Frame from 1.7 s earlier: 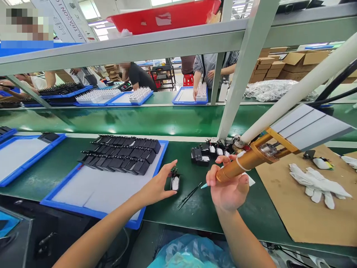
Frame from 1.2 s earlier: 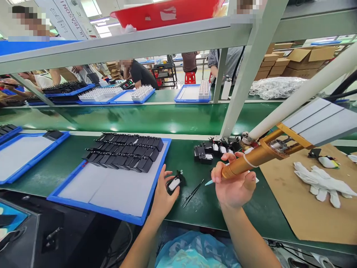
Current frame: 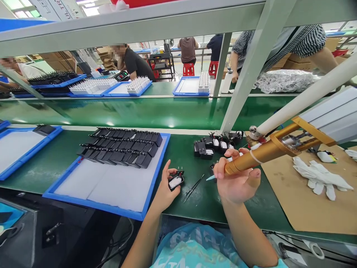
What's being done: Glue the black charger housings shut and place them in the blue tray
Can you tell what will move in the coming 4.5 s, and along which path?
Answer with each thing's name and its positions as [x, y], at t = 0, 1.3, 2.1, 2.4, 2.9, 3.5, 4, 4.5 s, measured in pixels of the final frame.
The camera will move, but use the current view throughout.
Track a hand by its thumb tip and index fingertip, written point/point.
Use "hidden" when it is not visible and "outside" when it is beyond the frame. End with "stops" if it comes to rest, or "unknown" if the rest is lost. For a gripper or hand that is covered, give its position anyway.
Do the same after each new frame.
gold glue dispenser gun: [268, 151] [257, 152] [253, 153] [256, 152] [263, 151] [267, 151] stops
black charger housing: [176, 181] [186, 187] [192, 186] [191, 182] [184, 178] [194, 178] stops
left hand: [178, 184]/[170, 162] [191, 189]/[187, 178] [201, 186]/[196, 178] [196, 185]/[191, 176] [189, 177]/[188, 166] [185, 178]/[190, 166] [190, 178]/[193, 176] [191, 182]/[190, 173]
right hand: [258, 167]/[241, 150] [246, 167]/[223, 149] [243, 170]/[218, 158] [253, 170]/[226, 148] [260, 167]/[237, 148] [264, 168]/[240, 154] stops

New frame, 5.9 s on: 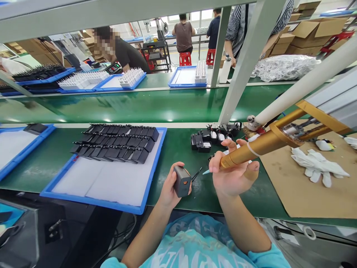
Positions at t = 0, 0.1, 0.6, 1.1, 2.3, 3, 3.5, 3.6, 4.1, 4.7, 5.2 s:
gold glue dispenser gun: [267, 143] [267, 143] [253, 152] hidden [265, 141] [265, 144] [257, 142] [257, 142] [257, 145] [253, 148] [254, 147]
black charger housing: [182, 181] [182, 182] [127, 182] [71, 156] [61, 166] stops
black charger housing: hidden hidden hidden hidden [181, 166] [181, 174] [183, 175] [185, 179] [186, 182] [192, 181] [191, 175]
left hand: [176, 171]/[183, 166] [175, 171]/[182, 166] [142, 177]/[139, 167] [82, 158]/[73, 149] [178, 175]/[187, 154] [175, 172]/[175, 162] [187, 178]/[184, 168] [189, 181]/[186, 170] [191, 184]/[188, 174] [198, 182]/[194, 173] [194, 178]/[192, 165]

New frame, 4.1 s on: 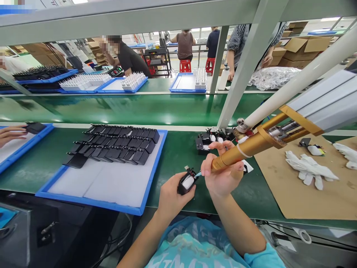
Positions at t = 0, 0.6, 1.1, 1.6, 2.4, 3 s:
black charger housing: [187, 182] [192, 182] [191, 176] [184, 173] [187, 176] [187, 173]
left hand: [191, 185]/[189, 175] [198, 183]/[195, 174] [194, 179]/[192, 167] [181, 165]/[186, 161] [191, 174]/[188, 167] [188, 168]/[184, 160]
right hand: [242, 161]/[224, 146] [237, 165]/[219, 147] [247, 164]/[225, 143] [252, 159]/[233, 144] [253, 160]/[232, 149] [251, 160]/[236, 150]

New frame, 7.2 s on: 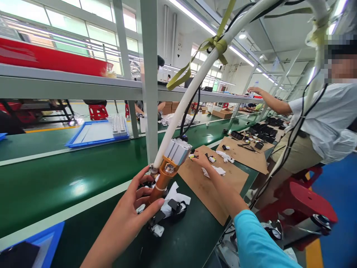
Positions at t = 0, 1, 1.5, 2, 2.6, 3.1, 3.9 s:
gold glue dispenser gun: [163, 181] [176, 178] [195, 188] [200, 187] [200, 189] [197, 189] [193, 190]
black charger housing: [157, 228] [157, 228] [155, 230] [150, 234] [139, 265] outside outside
yellow and white charger circuit module: [192, 156] [195, 174] hidden hidden hidden hidden hidden
left hand: [162, 194]/[149, 167] [141, 186]/[139, 172] [154, 242]/[159, 212] [155, 243]/[147, 208] outside/[134, 233] outside/[126, 239] outside
right hand: [191, 155]/[193, 151] [166, 218]/[164, 189] [185, 223]/[180, 196] [190, 218]/[185, 194] [190, 222]/[184, 195] [185, 222]/[180, 196] [189, 213]/[172, 196]

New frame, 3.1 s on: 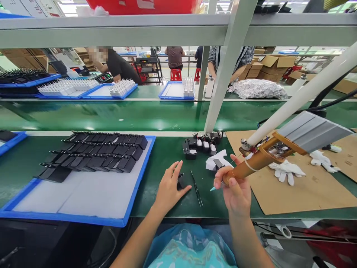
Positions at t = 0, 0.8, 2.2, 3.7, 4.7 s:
gold glue dispenser gun: [258, 160] [254, 158] [231, 148] [237, 149] [235, 151]
black charger housing: [181, 182] [177, 180] [182, 185] [171, 176] [174, 177]
left hand: [187, 185]/[182, 162] [168, 179]/[172, 177] [184, 188]/[182, 177] [174, 175]/[176, 168] [179, 176]/[178, 169]
right hand: [231, 177]/[232, 157] [240, 172]/[225, 152] [222, 163]/[206, 148] [234, 159]/[216, 149] [235, 161]/[219, 151]

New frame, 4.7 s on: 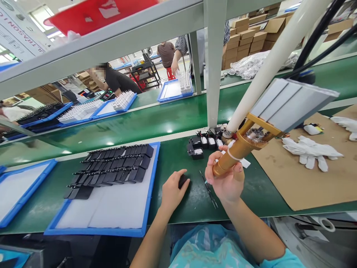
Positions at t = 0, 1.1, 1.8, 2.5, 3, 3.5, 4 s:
gold glue dispenser gun: [239, 149] [243, 145] [252, 148] [247, 154] [252, 148] [252, 147] [238, 147]
black charger housing: [183, 181] [139, 197] [119, 198] stops
black charger housing: hidden [220, 113] hidden hidden [186, 169] [181, 192] [181, 188]
left hand: [187, 180]/[186, 172] [136, 190]/[137, 182] [165, 145]/[161, 137] unknown
right hand: [239, 162]/[221, 151] [240, 160]/[224, 147] [248, 169]/[234, 155] [252, 167]/[235, 155] [252, 166]/[241, 155] [246, 166]/[236, 153] [233, 165]/[216, 149]

